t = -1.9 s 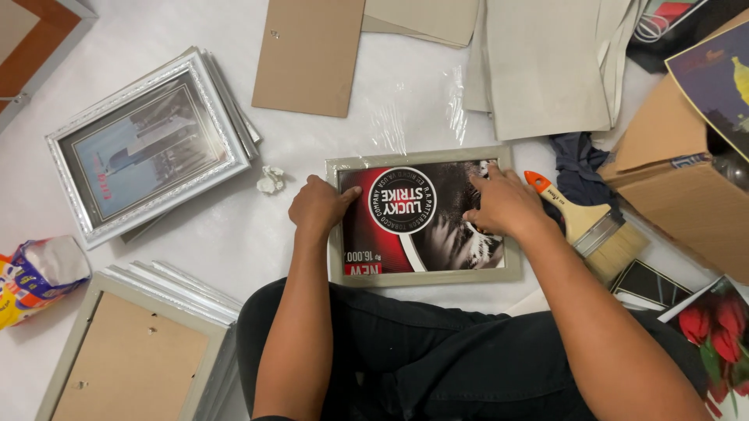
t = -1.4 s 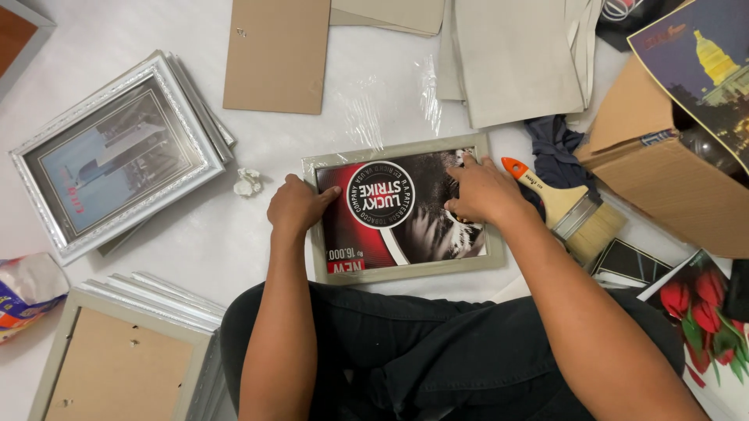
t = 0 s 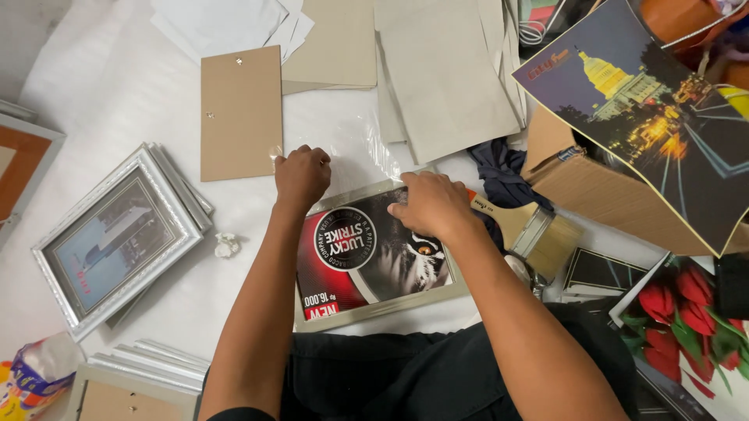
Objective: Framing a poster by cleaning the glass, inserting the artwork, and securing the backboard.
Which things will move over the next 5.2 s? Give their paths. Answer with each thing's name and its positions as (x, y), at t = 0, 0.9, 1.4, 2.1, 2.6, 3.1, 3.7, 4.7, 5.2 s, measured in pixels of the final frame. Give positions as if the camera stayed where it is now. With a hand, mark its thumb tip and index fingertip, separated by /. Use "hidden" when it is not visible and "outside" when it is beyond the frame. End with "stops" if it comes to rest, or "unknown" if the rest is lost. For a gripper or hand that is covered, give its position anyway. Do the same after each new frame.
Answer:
clear plastic film: (357, 152) (350, 158) (368, 254) (365, 266) (357, 251) (353, 257) (353, 251) (344, 244) (344, 244)
paintbrush with orange-tipped handle: (523, 228) (523, 228) (523, 228) (523, 228) (523, 228) (523, 228) (523, 228) (515, 203) (583, 189)
left hand: (322, 167)/(325, 163) (313, 155)/(312, 152) (364, 292)/(359, 290) (376, 318)/(371, 289) (366, 306)/(361, 292) (381, 316)/(372, 277) (383, 314)/(369, 280) (381, 318)/(381, 281) (389, 303)/(383, 291)
right hand: (395, 205)/(406, 179) (396, 195)/(407, 172) (387, 210)/(380, 182) (399, 280)/(402, 252) (408, 278)/(409, 246) (377, 271)/(364, 230) (385, 293)/(390, 266) (454, 217)/(482, 197) (527, 199)/(548, 175)

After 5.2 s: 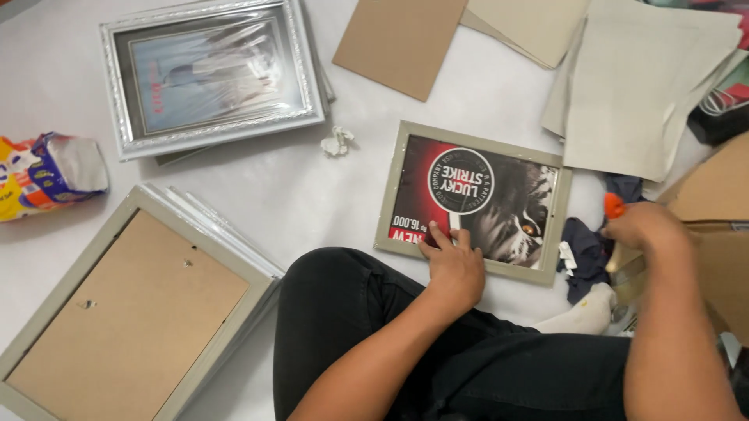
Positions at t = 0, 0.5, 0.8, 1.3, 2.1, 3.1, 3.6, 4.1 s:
paintbrush with orange-tipped handle: (625, 248) (473, 174) (450, 214) (545, 201) (461, 159) (558, 194) (494, 166) (586, 184)
left hand: (473, 266)/(465, 254) (485, 267)/(473, 243) (489, 267)/(478, 239) (480, 267)/(486, 244) (486, 266)/(493, 241) (498, 274)/(500, 244) (497, 262)/(482, 246) (495, 266)/(483, 250)
right hand: (611, 235)/(628, 225) (479, 197)/(476, 170) (456, 224)/(450, 210) (546, 197)/(546, 195) (446, 177)/(443, 163) (563, 204)/(566, 192) (515, 163)/(521, 164) (594, 213)/(593, 193)

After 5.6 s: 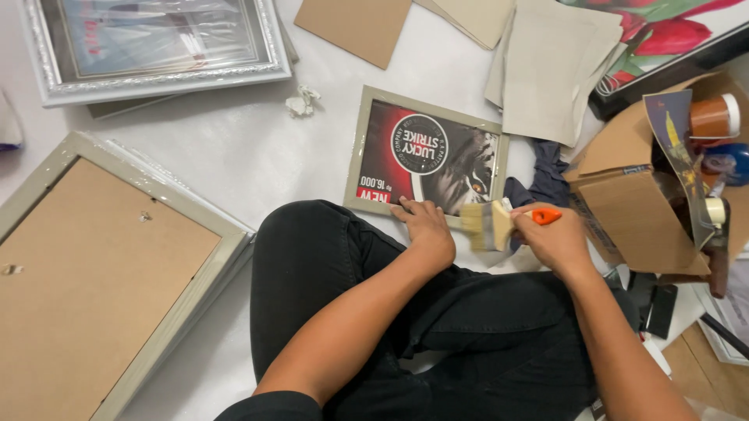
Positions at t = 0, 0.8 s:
paintbrush with orange-tipped handle: (503, 223) (373, 166)
left hand: (431, 236)/(434, 210) (415, 208)/(435, 190)
right hand: (511, 225)/(509, 214) (380, 180)/(374, 173)

